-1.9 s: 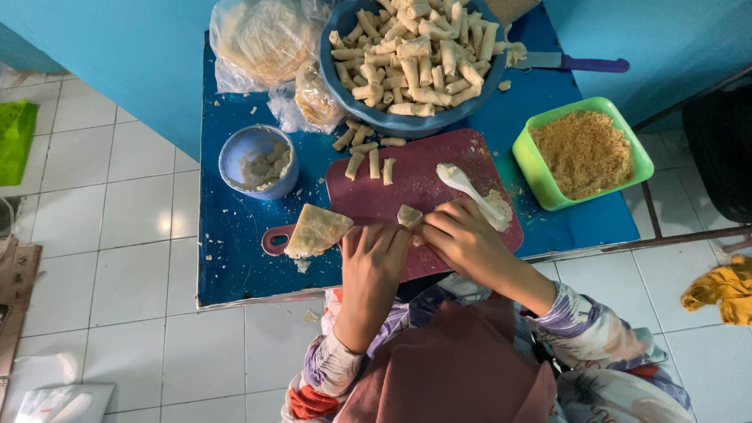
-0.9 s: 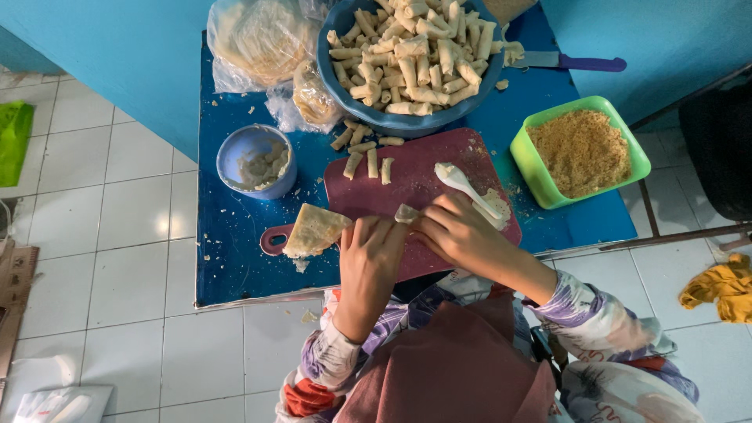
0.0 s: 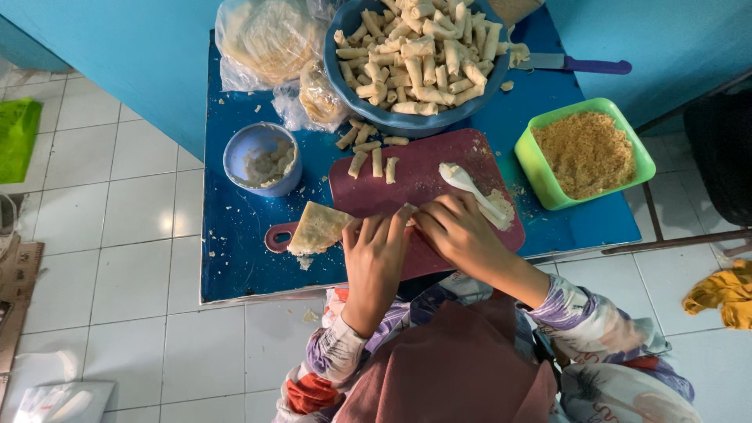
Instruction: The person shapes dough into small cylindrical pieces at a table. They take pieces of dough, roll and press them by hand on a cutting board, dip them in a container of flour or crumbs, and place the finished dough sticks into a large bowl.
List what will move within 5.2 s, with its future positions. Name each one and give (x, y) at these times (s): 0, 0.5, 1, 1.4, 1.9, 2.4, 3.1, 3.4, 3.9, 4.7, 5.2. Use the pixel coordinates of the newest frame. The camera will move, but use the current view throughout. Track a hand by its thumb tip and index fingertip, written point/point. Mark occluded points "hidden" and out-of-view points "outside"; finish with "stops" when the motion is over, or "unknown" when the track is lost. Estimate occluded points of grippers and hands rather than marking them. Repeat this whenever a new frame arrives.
small rolled pastry wrapper: (409, 213) (401, 191) (392, 168) (386, 149) stops
thin triangular pastry wrapper: hidden hidden hidden hidden hidden (324, 209) (291, 213) (244, 218) (417, 216) (410, 219) (417, 219)
white plastic spoon: (463, 182) (463, 182) (463, 182) (463, 182) (463, 182) (463, 182) (463, 182) (463, 182) (454, 177) (422, 203) (421, 201)
left hand: (408, 230)/(407, 206) (395, 233)/(397, 195) (341, 239)/(330, 217) (348, 238)/(333, 222) (339, 236)/(331, 224) (329, 224)/(327, 219) (268, 215)/(268, 212) (230, 220)/(229, 214) (430, 231)/(429, 228) (419, 251)/(431, 225) (419, 251)/(430, 226)
right hand: (424, 232)/(417, 214) (423, 224)/(410, 195) (408, 173)/(392, 148) (370, 226)/(365, 213) (362, 228)/(352, 218) (349, 217)/(343, 209) (359, 234)/(344, 226) (377, 227)/(355, 213) (460, 194)/(465, 171) (441, 220)/(422, 202) (450, 218)/(425, 203)

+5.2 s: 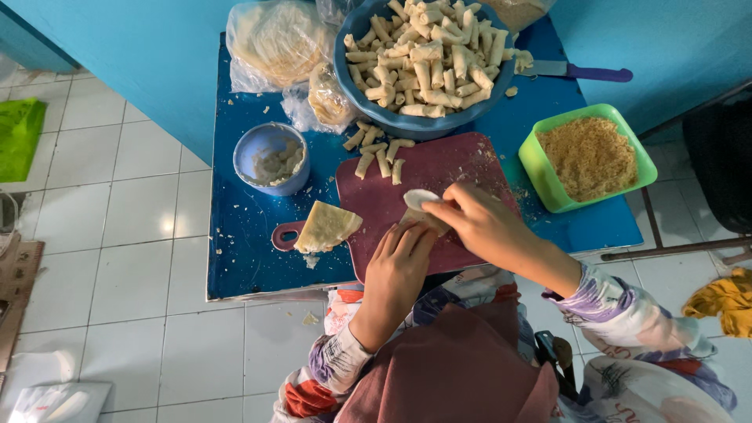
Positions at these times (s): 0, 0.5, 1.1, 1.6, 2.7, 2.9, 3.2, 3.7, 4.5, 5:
white plastic spoon: (425, 202) (436, 186) (447, 186) stops
left hand: (422, 253)/(434, 228) (423, 253)/(433, 228) (413, 244)/(415, 227) (401, 237)/(388, 236) (405, 240)/(391, 235) (412, 240)/(393, 227) (413, 241)/(393, 224) (415, 238)/(395, 220) (416, 235)/(413, 227) (417, 250)/(407, 233)
right hand: (453, 221)/(428, 205) (457, 205)/(438, 188) (490, 205)/(489, 203) (566, 178)/(564, 170) (412, 234)/(412, 225) (419, 237)/(413, 226) (415, 239)/(410, 229) (438, 224)/(442, 214) (436, 221)/(432, 212) (425, 238)/(420, 228)

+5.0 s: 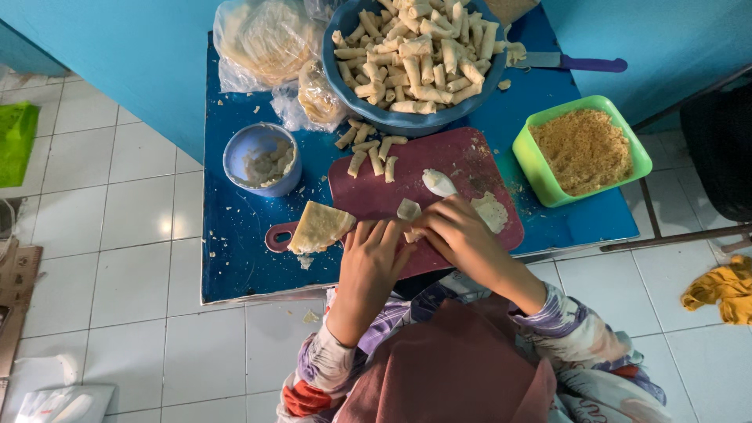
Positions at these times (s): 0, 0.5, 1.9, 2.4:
left hand: (414, 247)/(403, 230) (409, 230)/(401, 222) (398, 230)/(402, 208) (399, 234)/(398, 202)
right hand: (422, 235)/(416, 225) (418, 229)/(416, 221) (426, 220)/(418, 208) (420, 229)/(418, 216)

